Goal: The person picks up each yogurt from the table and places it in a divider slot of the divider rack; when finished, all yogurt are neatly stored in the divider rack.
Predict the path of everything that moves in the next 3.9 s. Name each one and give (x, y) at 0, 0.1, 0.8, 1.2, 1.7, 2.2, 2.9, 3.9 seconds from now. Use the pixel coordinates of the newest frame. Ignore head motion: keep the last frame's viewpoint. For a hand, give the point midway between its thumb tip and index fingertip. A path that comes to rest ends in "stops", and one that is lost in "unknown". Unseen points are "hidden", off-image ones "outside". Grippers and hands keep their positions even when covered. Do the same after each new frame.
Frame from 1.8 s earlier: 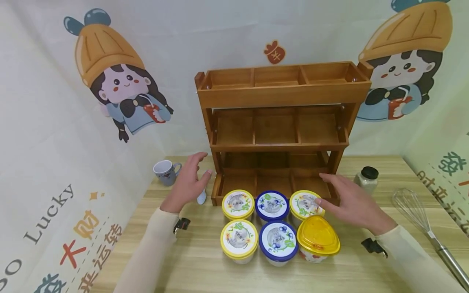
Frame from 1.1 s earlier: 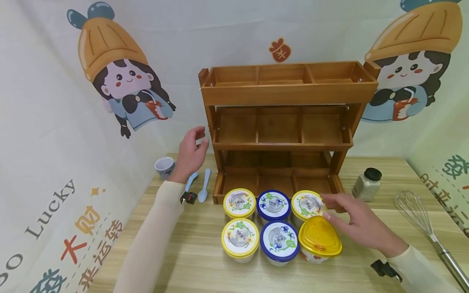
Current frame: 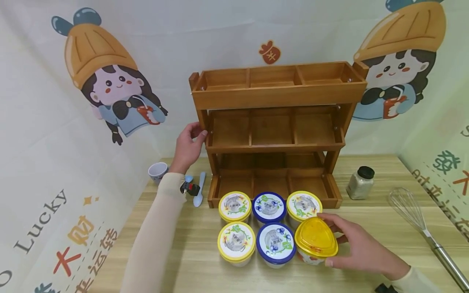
yogurt cup with triangular yellow lid: (316, 241) (316, 241) (321, 236) (327, 216) (329, 190) (329, 173) (318, 178) (315, 178)
right hand: (308, 229) (306, 230) (310, 223) (317, 205) (320, 181) (321, 167) (310, 171) (308, 173)

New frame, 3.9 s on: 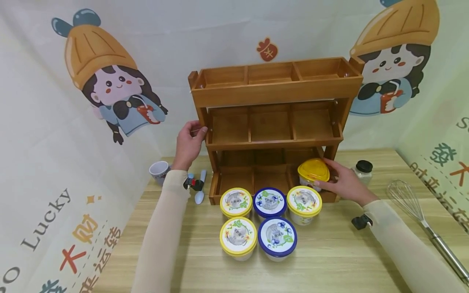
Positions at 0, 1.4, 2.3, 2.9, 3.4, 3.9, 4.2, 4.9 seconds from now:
round yogurt cup with yellow-rimmed lid: (304, 205) (304, 205) (304, 207) (308, 204) (303, 192) (293, 180) (288, 173) (271, 172)
right hand: (307, 168) (302, 193) (296, 198) (299, 196) (296, 184) (287, 173) (283, 168) (269, 168)

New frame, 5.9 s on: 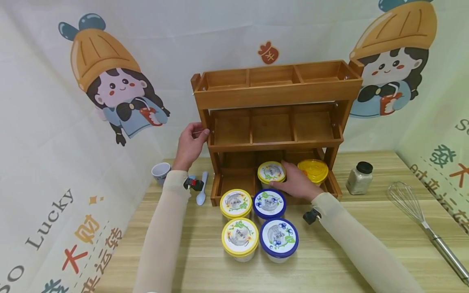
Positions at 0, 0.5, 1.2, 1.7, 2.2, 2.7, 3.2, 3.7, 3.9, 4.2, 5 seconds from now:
round yogurt cup with blue-rimmed lid: (278, 240) (278, 240) (278, 240) (278, 240) (278, 240) (279, 240) (278, 240) (281, 238) (282, 235) (282, 226) (261, 191)
right hand: (268, 170) (272, 173) (278, 186) (279, 199) (278, 214) (276, 227) (273, 228) (276, 226) (277, 223) (278, 215) (257, 184)

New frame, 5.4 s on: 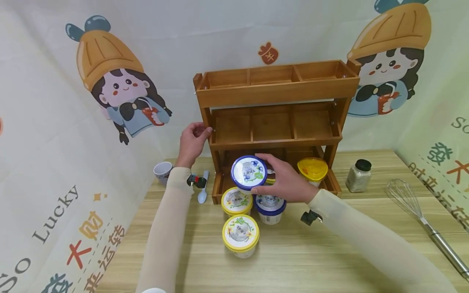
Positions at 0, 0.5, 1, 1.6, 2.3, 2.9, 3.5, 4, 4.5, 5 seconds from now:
round yogurt cup with blue-rimmed lid: (249, 176) (240, 172) (233, 168) (233, 172) stops
right hand: (247, 171) (238, 165) (233, 162) (232, 167) (231, 172) (234, 166) (244, 168) (259, 178) (269, 189) (269, 197)

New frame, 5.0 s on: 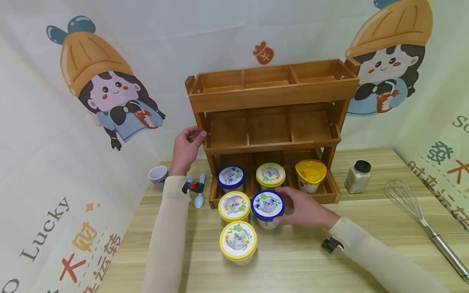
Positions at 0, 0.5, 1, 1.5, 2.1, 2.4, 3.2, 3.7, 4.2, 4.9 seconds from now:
round yogurt cup with blue-rimmed lid: (268, 208) (268, 208) (271, 207) (276, 203) (295, 171) (311, 146) (317, 124) stops
right hand: (267, 200) (264, 201) (266, 200) (272, 195) (288, 166) (304, 144) (311, 124) (309, 124) (315, 131) (300, 161)

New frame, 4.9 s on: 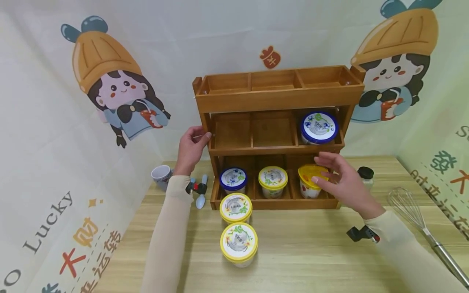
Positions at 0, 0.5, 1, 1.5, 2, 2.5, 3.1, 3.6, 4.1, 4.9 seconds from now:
round yogurt cup with yellow-rimmed lid: (239, 244) (239, 244) (239, 244) (239, 244) (239, 245) (246, 233) (261, 196) (272, 156) (274, 135) (272, 130)
right hand: (304, 165) (268, 204) (249, 224) (240, 233) (237, 234) (244, 224) (258, 192) (269, 157) (272, 138) (268, 133)

